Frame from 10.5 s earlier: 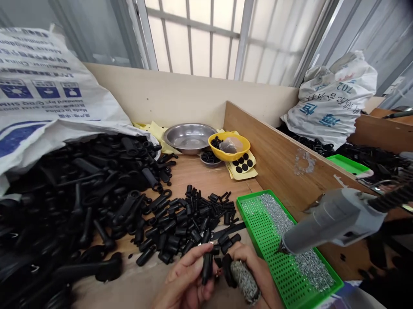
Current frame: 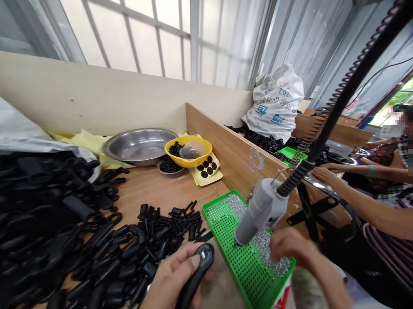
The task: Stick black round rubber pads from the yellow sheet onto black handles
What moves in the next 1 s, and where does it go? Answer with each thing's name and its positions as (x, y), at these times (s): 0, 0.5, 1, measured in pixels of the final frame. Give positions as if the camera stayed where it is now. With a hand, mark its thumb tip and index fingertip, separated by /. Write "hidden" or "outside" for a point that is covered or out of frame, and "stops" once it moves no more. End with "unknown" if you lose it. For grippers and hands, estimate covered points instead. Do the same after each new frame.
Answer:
grey electric screwdriver: (260, 210) (248, 189) (228, 181)
right hand: (256, 249)/(257, 254) (232, 199)/(233, 195) (208, 185)/(214, 181)

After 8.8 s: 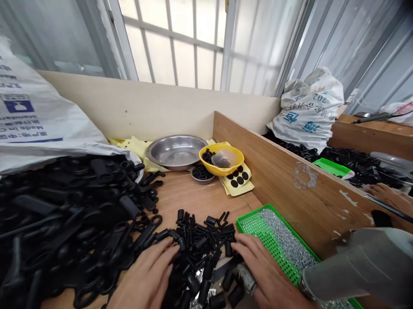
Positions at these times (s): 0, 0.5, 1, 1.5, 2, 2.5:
pile of small black plastic parts: (200, 257) (190, 261) (191, 269) (186, 278) (183, 284) (183, 281)
right hand: (261, 288)/(230, 251) (240, 244)/(218, 217) (214, 223)/(208, 212) (204, 240)/(190, 222) (196, 252)/(189, 248) (193, 266)/(183, 256)

